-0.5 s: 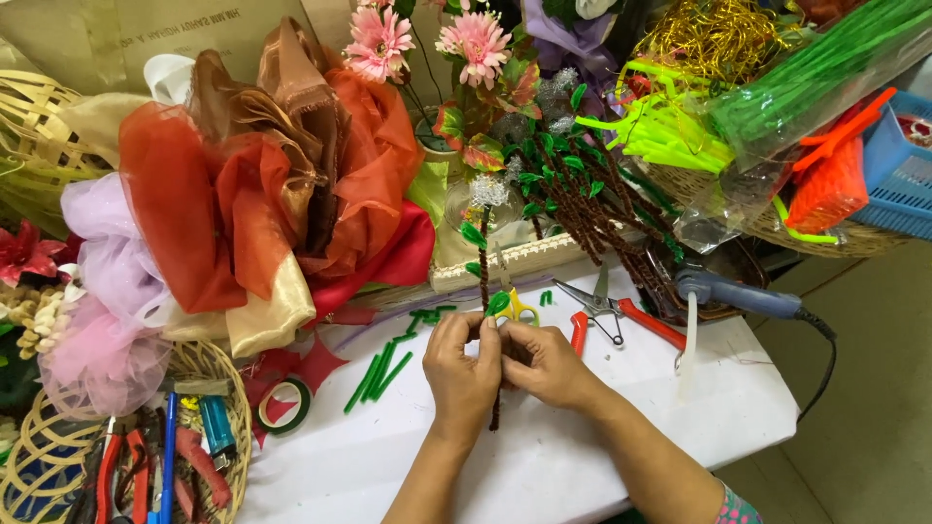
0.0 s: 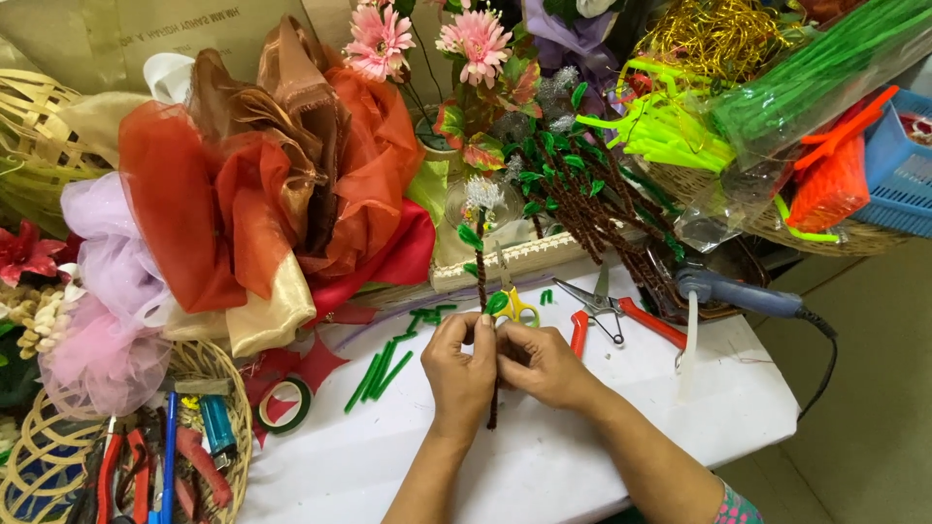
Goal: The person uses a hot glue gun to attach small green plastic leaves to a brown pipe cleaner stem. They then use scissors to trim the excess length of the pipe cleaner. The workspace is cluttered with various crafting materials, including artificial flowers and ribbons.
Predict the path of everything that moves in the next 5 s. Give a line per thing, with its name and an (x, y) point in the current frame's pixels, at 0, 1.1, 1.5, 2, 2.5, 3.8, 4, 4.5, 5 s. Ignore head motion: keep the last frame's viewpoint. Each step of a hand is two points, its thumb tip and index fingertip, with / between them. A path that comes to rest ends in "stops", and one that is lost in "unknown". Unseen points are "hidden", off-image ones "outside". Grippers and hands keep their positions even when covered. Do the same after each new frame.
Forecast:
brown pipe cleaner stem with green leaves and white flower: (484, 298) (475, 280) (469, 279) (610, 279) (612, 145) (528, 385) (518, 397) (506, 422) (502, 424)
left hand: (483, 316)/(490, 328) (478, 313)/(488, 319) (478, 311)/(487, 308) (476, 323)/(485, 317) (486, 326)/(489, 320) (469, 360)/(496, 333) (453, 384)/(488, 362) (490, 405)/(508, 376) (491, 402)/(491, 408)
right hand: (495, 363)/(490, 360) (495, 362)/(491, 354) (485, 370)/(488, 368) (643, 451)/(642, 443) (627, 189)/(636, 187) (578, 491)/(573, 488) (564, 497)/(556, 487) outside (538, 520)/outside

